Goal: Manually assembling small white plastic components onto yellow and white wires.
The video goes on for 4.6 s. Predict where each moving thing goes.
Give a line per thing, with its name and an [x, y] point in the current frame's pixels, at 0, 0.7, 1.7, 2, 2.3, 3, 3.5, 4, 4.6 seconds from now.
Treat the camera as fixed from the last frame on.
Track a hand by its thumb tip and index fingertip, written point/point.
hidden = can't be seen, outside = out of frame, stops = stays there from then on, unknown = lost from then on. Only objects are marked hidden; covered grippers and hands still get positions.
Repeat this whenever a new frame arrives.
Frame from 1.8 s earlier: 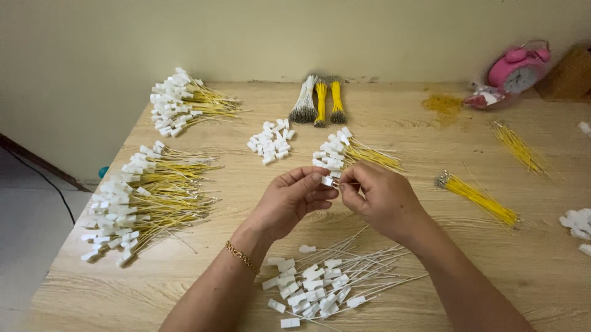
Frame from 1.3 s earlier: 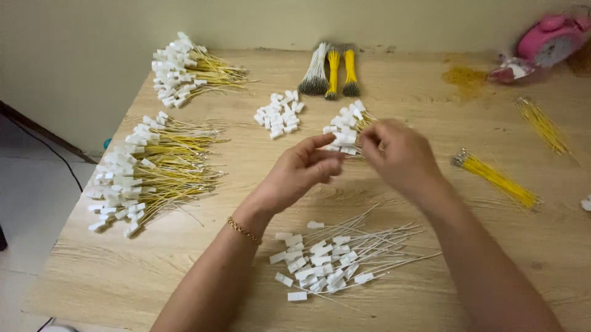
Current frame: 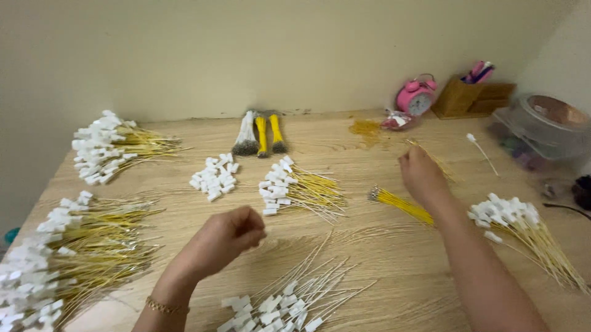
white connector with wire: [261, 236] [276, 203] [279, 207] [275, 206] [300, 185] hidden hidden hidden hidden
white connector with wire: hidden hidden hidden hidden hidden hidden [229, 299] [228, 292] [275, 206]
single yellow wire: [406, 157] [297, 202] [291, 208] [286, 204] [310, 188] hidden hidden hidden hidden
small bunch of yellow wires: hidden hidden hidden hidden hidden [385, 193] [385, 193] [407, 175] [328, 183]
left hand: [262, 238]/[261, 240] [267, 203]/[271, 195] [268, 205]/[274, 199] [265, 206]/[269, 197] [267, 287]/[256, 272] [239, 314]/[239, 305] [228, 310]/[236, 283] [224, 305]/[228, 290] [270, 204]/[276, 198]
right hand: [402, 160]/[407, 164] [292, 207]/[293, 206] [291, 212]/[295, 208] [289, 207]/[291, 205] [309, 189]/[308, 187] [389, 197]/[391, 196] [387, 193]/[390, 188] [407, 173]/[408, 176] [327, 189]/[325, 183]

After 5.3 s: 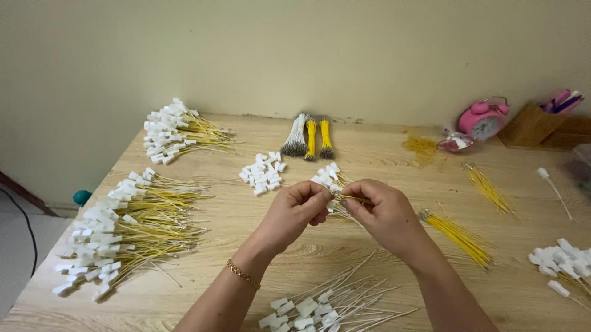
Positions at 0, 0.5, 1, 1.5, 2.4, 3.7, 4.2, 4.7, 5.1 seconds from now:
white connector with wire: [331, 196] [331, 197] [326, 196] [326, 197] [331, 197] [333, 224] stops
white connector with wire: hidden hidden hidden hidden hidden [293, 246] [329, 202] [330, 202] [325, 197]
left hand: [327, 195]/[331, 198] [327, 199]/[331, 201] [312, 184]/[325, 189] [314, 185]/[326, 188] [317, 187]/[325, 190] [281, 257]/[292, 246] [325, 201]/[327, 197] [327, 199]/[329, 198] [317, 190]/[323, 191]

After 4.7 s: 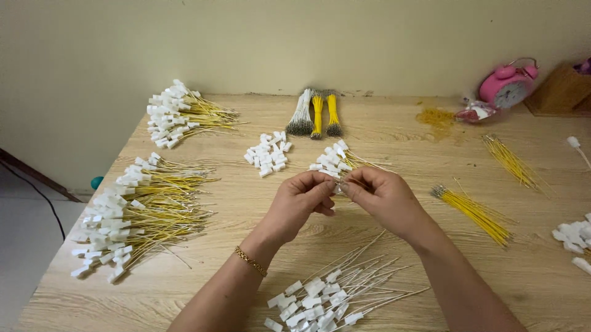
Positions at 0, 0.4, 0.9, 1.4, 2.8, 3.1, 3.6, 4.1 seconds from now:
white connector with wire: hidden hidden hidden hidden [304, 261] [324, 180] [334, 186] [332, 187]
left hand: [332, 183]/[334, 183] [321, 175]/[328, 175] [322, 179]/[327, 177] [326, 183]/[328, 180] [301, 267]/[306, 257] [315, 181]/[320, 169] [327, 178]/[335, 176] [325, 179]/[332, 179]
right hand: [347, 189]/[343, 187] [351, 190]/[349, 187] [351, 189]/[347, 190] [345, 192]/[345, 192] [352, 185]/[347, 185] [358, 181]/[349, 181] [356, 190]/[355, 187] [356, 190]/[352, 188]

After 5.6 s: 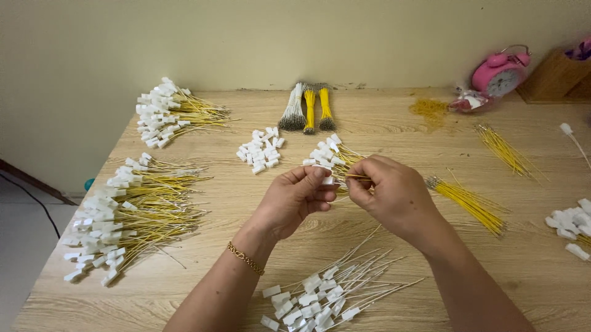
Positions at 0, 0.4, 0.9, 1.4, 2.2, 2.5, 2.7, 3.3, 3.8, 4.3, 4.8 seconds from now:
white connector with wire: [328, 180] [326, 179] [327, 178] [328, 179] [328, 177] [332, 179] [330, 177] [280, 172] [280, 172] [286, 173] hidden
white connector with wire: hidden hidden hidden hidden hidden hidden hidden hidden [275, 281] [270, 264] [303, 154]
small bunch of yellow wires: [356, 176] [354, 176] [355, 176] [355, 174] [354, 172] [352, 176] [348, 177] [358, 161] [355, 167] [303, 177] [363, 148]
left hand: [319, 168]/[327, 173] [316, 167]/[325, 173] [318, 164]/[325, 171] [320, 165]/[326, 173] [321, 166]/[325, 172] [326, 169]/[328, 175] [325, 169]/[324, 173] [294, 300]/[296, 272] [263, 289]/[275, 278] [266, 275]/[269, 268] [292, 152]/[298, 147]
right hand: [351, 184]/[352, 182] [349, 183]/[350, 181] [351, 182]/[351, 179] [348, 178]/[350, 179] [349, 181]/[346, 181] [343, 179]/[344, 183] [344, 180]/[348, 184] [361, 169]/[350, 155] [359, 171]/[347, 167] [299, 181]/[307, 183] [361, 150]/[364, 154]

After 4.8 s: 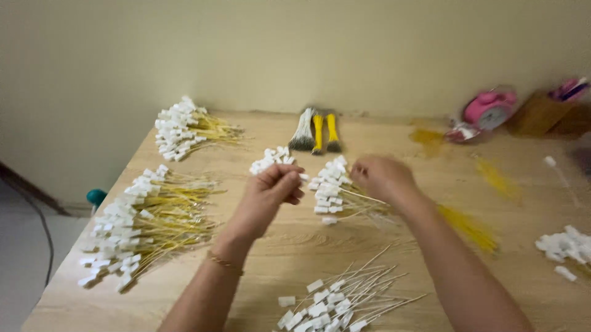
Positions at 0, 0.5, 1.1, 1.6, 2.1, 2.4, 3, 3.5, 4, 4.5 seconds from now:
white connector with wire: [304, 177] [327, 189] [328, 192] [329, 195] [329, 196] [328, 198] [328, 197] [330, 194] [339, 184] hidden
small bunch of yellow wires: [358, 172] [360, 186] [353, 192] [353, 196] [353, 194] [350, 197] [354, 197] [348, 197] [350, 189] hidden
left hand: [295, 175]/[300, 170] [319, 188]/[322, 183] [318, 187]/[324, 184] [319, 185]/[328, 189] [318, 186]/[328, 190] [316, 187]/[326, 191] [316, 186]/[325, 190] [320, 185]/[325, 189] [329, 234]/[316, 210] [308, 274]/[307, 269]
right hand: [357, 175]/[359, 178] [361, 190]/[353, 189] [351, 196]/[350, 198] [347, 194]/[348, 196] [349, 194]/[349, 195] [346, 195]/[342, 197] [349, 200]/[349, 200] [345, 198]/[346, 199] [348, 194]/[348, 193] [444, 199]/[455, 203]

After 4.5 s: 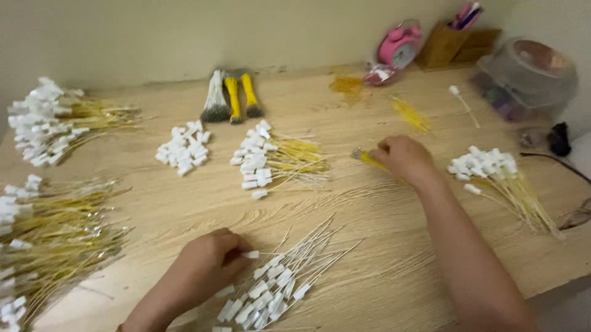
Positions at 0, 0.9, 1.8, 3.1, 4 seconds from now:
white connector with wire: [251, 255] [263, 178] [256, 173] [250, 172] [250, 171]
small bunch of yellow wires: [374, 158] [383, 124] [273, 165] [282, 164] [274, 165]
left hand: [244, 265]/[244, 260] [256, 177]/[265, 171] [253, 174]/[258, 174] [234, 163]/[249, 165] [234, 164]/[245, 166]
right hand: [373, 155]/[383, 156] [382, 131]/[382, 126] [274, 172]/[272, 174] [267, 172]/[269, 171] [266, 170]/[271, 177]

